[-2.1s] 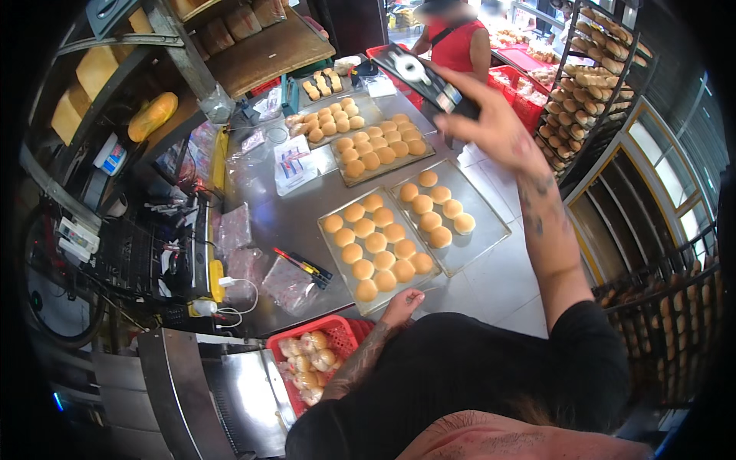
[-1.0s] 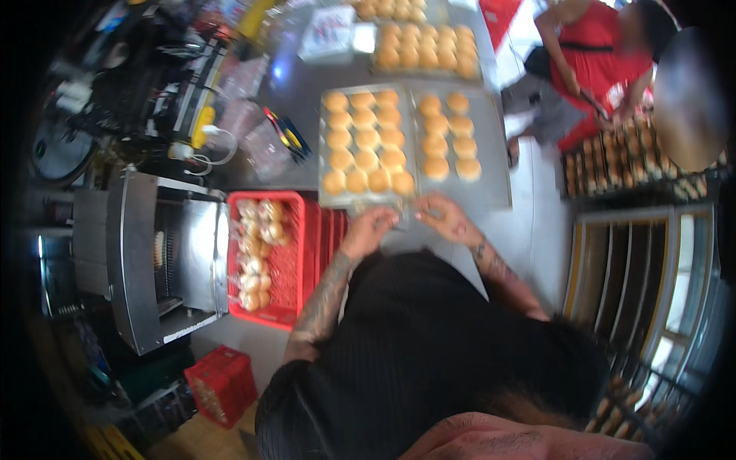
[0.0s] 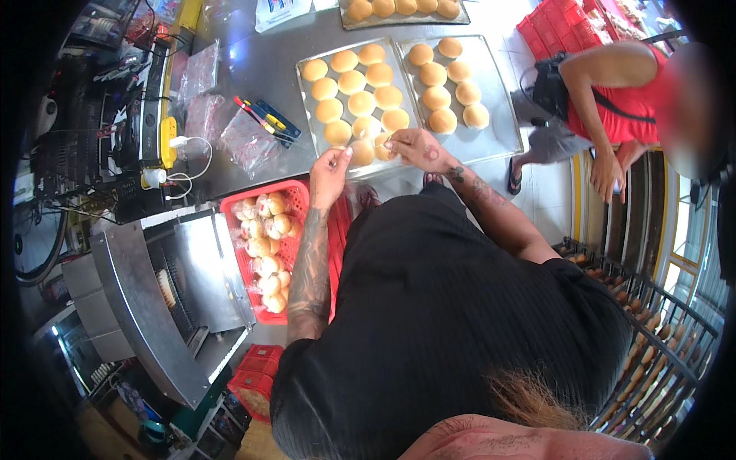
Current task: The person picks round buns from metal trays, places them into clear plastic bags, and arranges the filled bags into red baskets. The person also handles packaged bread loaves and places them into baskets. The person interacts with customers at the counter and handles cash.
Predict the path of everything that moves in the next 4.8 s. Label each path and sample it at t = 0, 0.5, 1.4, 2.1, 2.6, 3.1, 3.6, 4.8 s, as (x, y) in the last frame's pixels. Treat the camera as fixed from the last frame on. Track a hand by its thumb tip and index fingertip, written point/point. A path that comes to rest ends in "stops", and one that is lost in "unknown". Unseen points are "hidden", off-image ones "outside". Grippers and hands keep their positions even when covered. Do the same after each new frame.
clear plastic bag: (367, 151) (392, 138) (401, 116) (406, 107) (419, 90) (343, 106) (332, 116) (367, 110)
round golden bun: (468, 93) (468, 93) (468, 93) (468, 93) (468, 93) (468, 93) (467, 95) (365, 101)
left hand: (349, 153)/(348, 160) (371, 141)/(370, 148) (395, 122)/(383, 121) (396, 124)/(406, 104) (447, 146)/(465, 109) (377, 134)/(368, 105) (371, 140)/(362, 113) (396, 137)/(392, 102)
right hand: (387, 145)/(390, 151) (417, 128)/(418, 132) (421, 108)/(416, 103) (421, 121)/(423, 105) (399, 103)/(402, 84) (458, 114)/(476, 92) (470, 108)/(463, 90) (455, 73)/(462, 70)

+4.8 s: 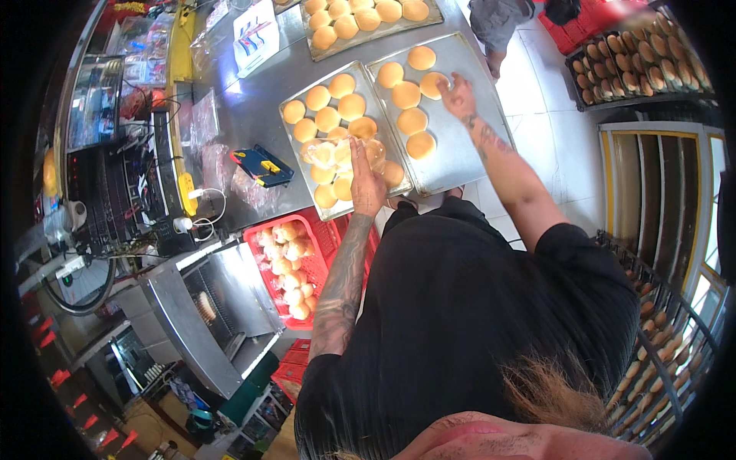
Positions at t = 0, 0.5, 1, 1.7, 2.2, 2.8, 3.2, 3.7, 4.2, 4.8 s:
clear plastic bag: (336, 154) (335, 154) (329, 154) (330, 156) (325, 154) (309, 200) (285, 214) (303, 208) (340, 206) (305, 232)
round golden bun: (323, 154) (321, 158) (308, 159) hidden hidden hidden hidden hidden hidden hidden
round golden bun: (434, 85) (410, 124) hidden hidden hidden hidden hidden hidden hidden hidden
round golden bun: (422, 58) (422, 58) (422, 58) (419, 60) (368, 151) hidden hidden hidden hidden hidden
left hand: (371, 173)/(358, 141) (378, 170)/(364, 139) (382, 181)/(373, 144) (361, 186)/(337, 153) (367, 168)/(343, 135) (298, 190)/(293, 183) (304, 231)/(256, 220) (325, 234)/(282, 224) (352, 239)/(302, 229) (298, 219)/(290, 210)
right hand: (434, 84)/(445, 76) (417, 134)/(420, 118) (362, 140)/(356, 138) (417, 76)/(425, 52) (374, 162)/(366, 132) (310, 180)/(304, 162) (281, 176)/(276, 182) (289, 143)/(289, 163) (333, 148)/(331, 162) (278, 212)/(283, 215)

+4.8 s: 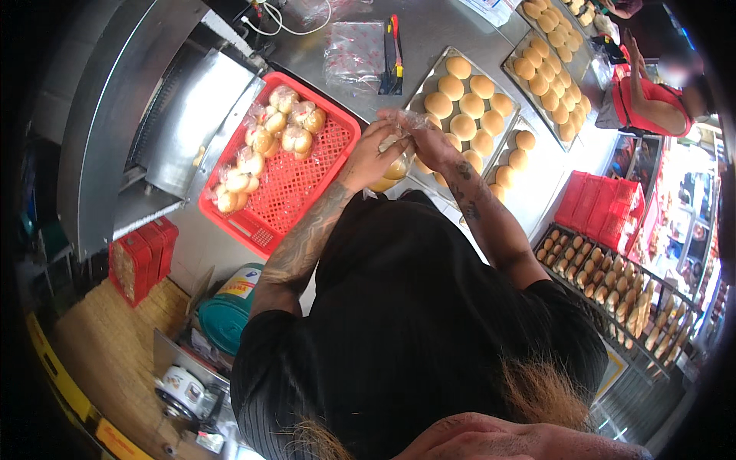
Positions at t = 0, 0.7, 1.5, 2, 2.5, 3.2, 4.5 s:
clear plastic bag: (392, 159) (371, 115) (352, 121) (384, 117) (398, 174) (283, 157) (288, 164)
left hand: (405, 144)/(400, 127) (395, 94)/(397, 102) (365, 95)/(365, 97) (387, 105)/(379, 91) (400, 186)/(381, 152) (299, 155)/(274, 153) (450, 180)/(436, 170)
right hand: (401, 118)/(384, 120) (404, 96)/(407, 94) (395, 104)/(395, 109) (398, 88)/(392, 90) (397, 157)/(388, 151) (354, 119)/(355, 109) (448, 161)/(448, 149)

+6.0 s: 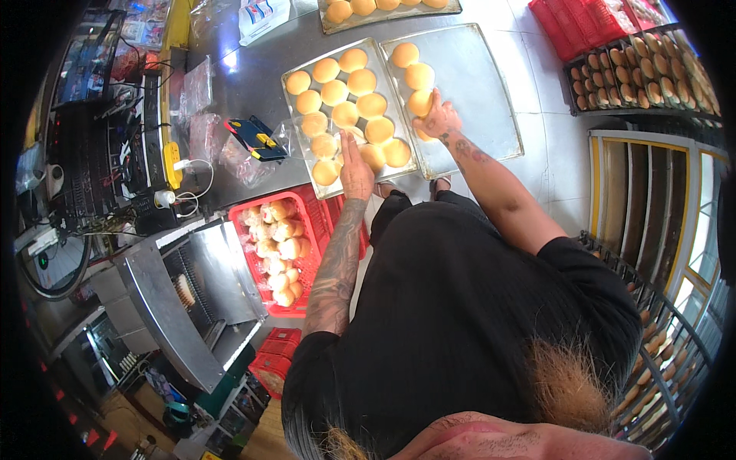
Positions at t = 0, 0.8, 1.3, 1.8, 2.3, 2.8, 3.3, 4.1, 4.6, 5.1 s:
clear plastic bag: (336, 144) (324, 131) (341, 120) (340, 129) (339, 129) (334, 126) (345, 122) (371, 154) (317, 171) (285, 204)
round golden bun: (424, 128) (406, 152) (387, 135) hidden hidden hidden hidden hidden hidden hidden
round golden bun: (421, 102) (381, 134) (363, 122) (328, 128) (327, 128) hidden hidden hidden hidden hidden
round golden bun: (420, 77) (420, 77) (420, 77) (404, 114) (404, 115) (360, 122) hidden hidden hidden hidden
round golden bun: (405, 55) (405, 55) (405, 55) (429, 106) (428, 116) (385, 120) hidden hidden hidden hidden
left hand: (360, 163)/(348, 136) (370, 156)/(366, 119) (381, 158)/(380, 123) (384, 154)/(375, 119) (381, 140)/(369, 109) (378, 145)/(371, 106) (353, 132)/(328, 105) (373, 188)/(355, 168) (328, 205)/(281, 190) (277, 189)/(274, 181)
right hand: (416, 126)/(438, 92) (390, 139)/(387, 148) (393, 128)/(383, 135) (413, 125)/(410, 96) (410, 132)/(413, 102) (380, 133)/(377, 102) (367, 127)/(367, 113) (379, 87)/(361, 108) (315, 116)/(312, 125) (262, 177)/(268, 174)

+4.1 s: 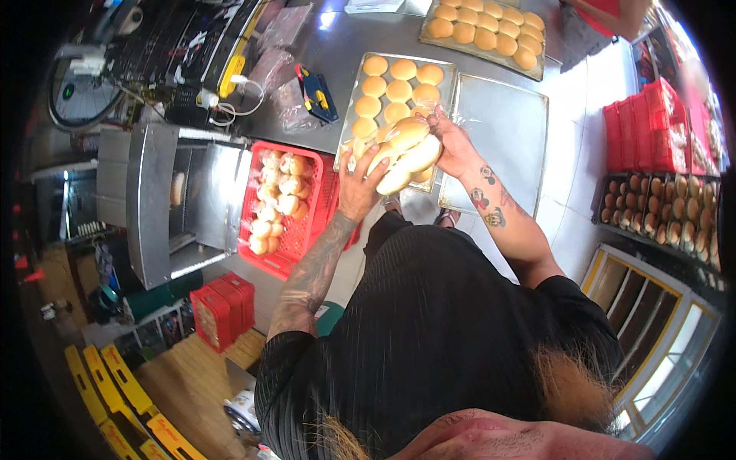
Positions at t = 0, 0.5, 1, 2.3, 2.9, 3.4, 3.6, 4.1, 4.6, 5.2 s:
clear plastic bag: (406, 154) (368, 146) (329, 161) (333, 152) (320, 137) (350, 170) (341, 175) (302, 234) (293, 224) (295, 228)
left hand: (392, 184)/(388, 156) (347, 178)/(315, 144) (310, 143)/(311, 136) (328, 124)/(332, 124) (294, 125)/(291, 118) (328, 163)/(320, 153) (336, 194)/(307, 169) (294, 229)/(287, 236) (288, 211)/(274, 216) (310, 125)/(308, 120)
right hand: (441, 104)/(418, 113) (377, 100)/(369, 107) (303, 126)/(309, 128) (336, 112)/(347, 112) (305, 114)/(303, 116) (329, 152)/(325, 150) (315, 171)/(311, 168) (319, 175)/(322, 171) (312, 130)/(306, 124) (322, 119)/(321, 116)

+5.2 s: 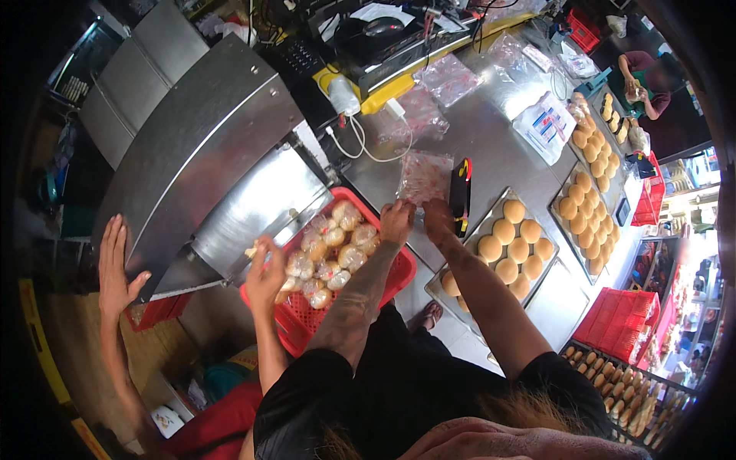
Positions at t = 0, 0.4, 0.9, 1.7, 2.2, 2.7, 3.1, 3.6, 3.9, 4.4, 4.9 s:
clear plastic bag: (423, 184) (422, 191) (445, 274) (475, 329) (493, 342) (472, 319) (482, 318) (446, 254) (442, 253) (444, 253) (485, 281)
pair of round golden buns: hidden hidden hidden (488, 316) (488, 316) (488, 316) (488, 316) (488, 316) (486, 311) (475, 314) (505, 318)
left hand: (413, 212)/(414, 204) (412, 206)/(413, 198) (413, 208)/(415, 197) (452, 324)/(437, 316) (486, 345)/(484, 340) (468, 338)/(483, 314) (492, 356)/(511, 338) (469, 306)/(461, 268) (464, 305)/(460, 266) (463, 299)/(459, 258) (488, 297)/(501, 286)
right hand: (426, 212)/(424, 206) (421, 214)/(427, 210) (456, 281)/(463, 277) (502, 313)/(497, 311) (489, 343)/(488, 330) (465, 329)/(459, 316) (463, 316)/(470, 287) (468, 330)/(497, 307) (464, 312)/(490, 297) (479, 336)/(477, 311) (515, 308)/(492, 315)

